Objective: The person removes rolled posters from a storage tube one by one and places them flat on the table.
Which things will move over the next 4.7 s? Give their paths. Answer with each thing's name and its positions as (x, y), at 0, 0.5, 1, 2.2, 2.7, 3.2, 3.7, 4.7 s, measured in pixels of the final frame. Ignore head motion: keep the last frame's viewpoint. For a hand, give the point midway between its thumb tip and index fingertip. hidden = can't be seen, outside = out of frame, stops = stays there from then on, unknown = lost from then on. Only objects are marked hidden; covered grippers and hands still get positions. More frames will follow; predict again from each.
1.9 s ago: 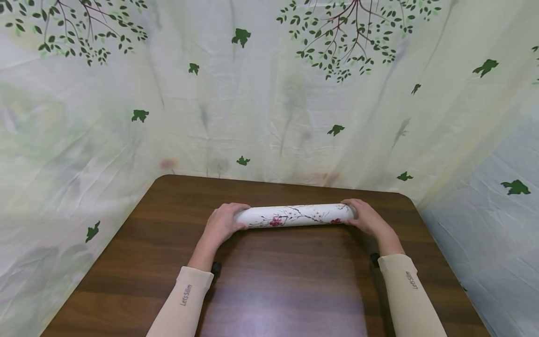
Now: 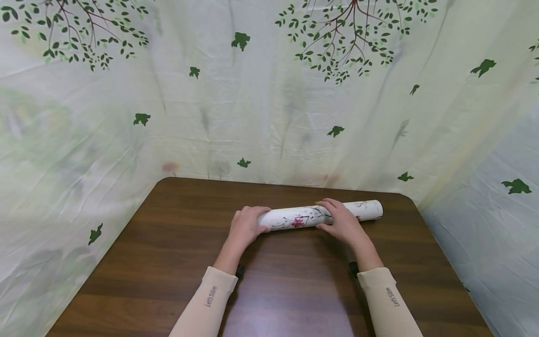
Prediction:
white storage tube with blossom print: (317, 215) (326, 215) (333, 215) (342, 221) stops
left hand: (263, 219) (271, 220) (277, 221) (284, 224) (284, 223) (270, 216) stops
right hand: (309, 214) (303, 216) (297, 218) (286, 223) stops

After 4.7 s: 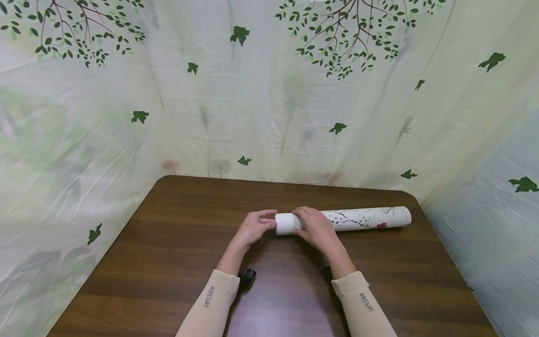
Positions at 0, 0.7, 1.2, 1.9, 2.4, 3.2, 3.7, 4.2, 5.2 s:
rolled white poster: hidden (275, 223) (273, 224) (271, 223) (268, 222) (266, 222) (265, 222) (263, 221) (259, 221)
left hand: (269, 218) (268, 219) (264, 220) (257, 218) (252, 218) (248, 216) (244, 215) (240, 215) (232, 213)

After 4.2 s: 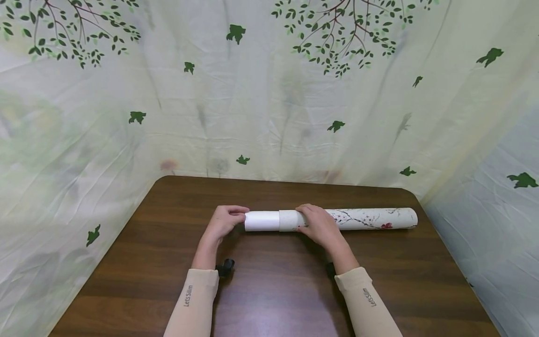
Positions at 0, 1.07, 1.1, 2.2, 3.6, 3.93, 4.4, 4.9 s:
white storage tube with blossom print: hidden (350, 219) (350, 219) (355, 219) (360, 220) (362, 219) (366, 220) (369, 220)
rolled white poster: (262, 221) (258, 220) (257, 220) (254, 220) stops
left hand: (239, 214) (230, 213) (230, 213) (219, 212) (208, 212) (204, 211) (200, 212) (195, 212)

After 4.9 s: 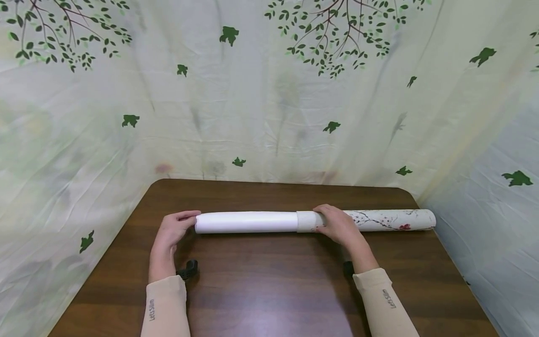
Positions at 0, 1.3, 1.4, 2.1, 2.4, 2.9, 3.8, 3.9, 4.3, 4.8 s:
white storage tube with blossom print: (366, 221) (372, 221) (372, 221) (378, 224) (380, 227) (382, 234) stops
left hand: (191, 215) (171, 214) (169, 214) (161, 217) (161, 218) (162, 217) (168, 216) stops
right hand: (306, 219) (311, 219) (311, 219) (315, 218) (317, 216) (316, 212) (326, 210) (332, 210) (354, 217) (383, 229)

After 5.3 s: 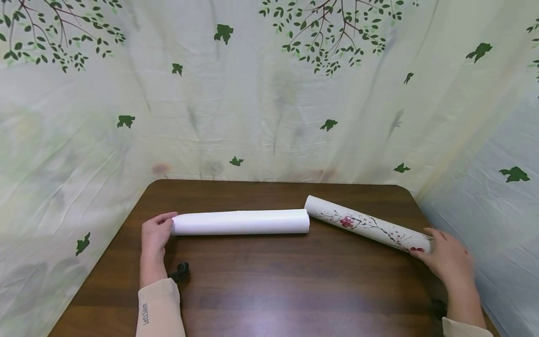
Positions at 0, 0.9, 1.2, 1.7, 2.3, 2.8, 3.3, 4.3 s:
white storage tube with blossom print: (381, 230) (381, 231) (378, 228) (369, 221) (351, 212) (337, 206) (329, 200) (313, 194)
rolled white poster: (241, 222) (241, 222) (242, 222) (245, 224) (249, 225) (252, 226) (259, 227) (273, 228)
left hand: (165, 217) (166, 217) (167, 217) (171, 217) (176, 216) (179, 216) (187, 215) (200, 213)
right hand: (410, 240) (422, 247) (420, 245) (411, 238) (388, 226) (373, 217) (366, 211) (349, 199)

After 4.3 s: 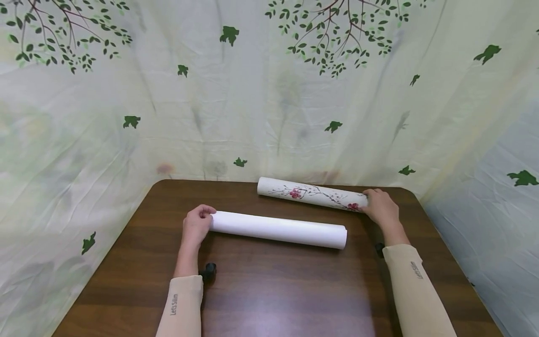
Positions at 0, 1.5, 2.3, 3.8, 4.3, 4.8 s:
white storage tube with blossom print: (317, 196) (286, 189) (285, 188) (290, 188) stops
left hand: (204, 213) (209, 214) (210, 214) (215, 209) (253, 220) (255, 229)
right hand: (354, 201) (323, 189) (321, 185) (328, 237) (328, 236) (327, 231)

